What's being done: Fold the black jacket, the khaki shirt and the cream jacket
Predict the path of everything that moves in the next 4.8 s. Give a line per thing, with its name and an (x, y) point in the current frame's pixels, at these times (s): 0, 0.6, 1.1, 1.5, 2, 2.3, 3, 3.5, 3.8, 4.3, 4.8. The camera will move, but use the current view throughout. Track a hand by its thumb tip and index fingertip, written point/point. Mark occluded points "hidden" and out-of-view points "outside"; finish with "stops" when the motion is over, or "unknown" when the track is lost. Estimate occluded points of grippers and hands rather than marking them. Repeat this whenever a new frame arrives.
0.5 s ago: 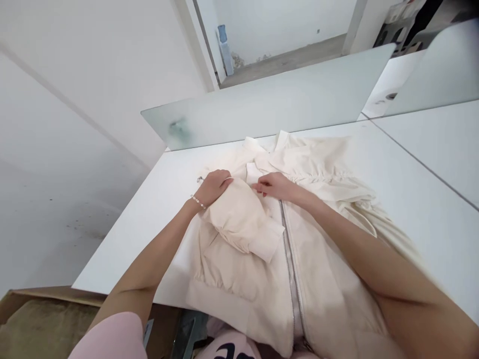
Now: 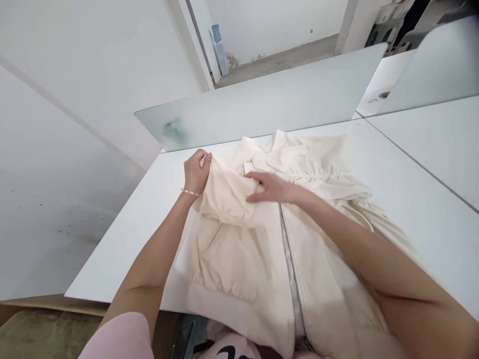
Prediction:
cream zip-up jacket: (284, 237) (283, 236) (282, 235) (283, 232) (282, 229) (282, 229) (283, 214) (282, 182) (281, 218) (278, 229) (285, 233)
left hand: (210, 153)/(209, 161) (270, 154)/(267, 141) (264, 169)/(266, 163) (250, 152)/(250, 150) (240, 163)/(225, 153) (240, 163)/(232, 162) (230, 136)/(227, 131) (217, 127)/(209, 124) (211, 216)/(217, 223) (212, 242)/(228, 243) (215, 263)/(229, 256)

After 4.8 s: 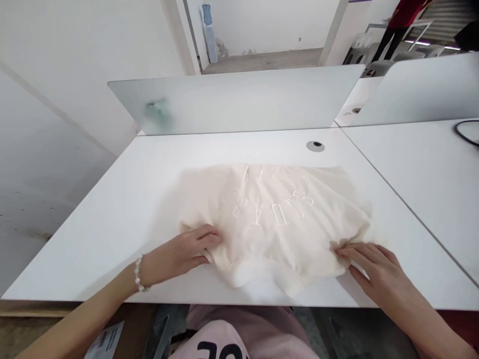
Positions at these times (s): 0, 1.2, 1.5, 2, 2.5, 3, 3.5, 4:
cream zip-up jacket: (273, 221) (277, 223) (266, 225) (271, 226) (273, 222) (257, 215) (225, 220) (226, 216)
left hand: (206, 249)/(221, 243) (208, 160)/(207, 164) (237, 179)/(241, 169) (221, 193)/(222, 177) (264, 233)/(273, 211) (224, 182)/(251, 184) (199, 194)/(187, 176) (198, 182)/(203, 178)
right hand: (357, 262)/(341, 255) (334, 167)/(338, 169) (286, 191)/(282, 177) (335, 204)/(338, 185) (361, 209)/(353, 212) (292, 171)/(288, 153) (176, 232)/(176, 216) (253, 192)/(251, 179)

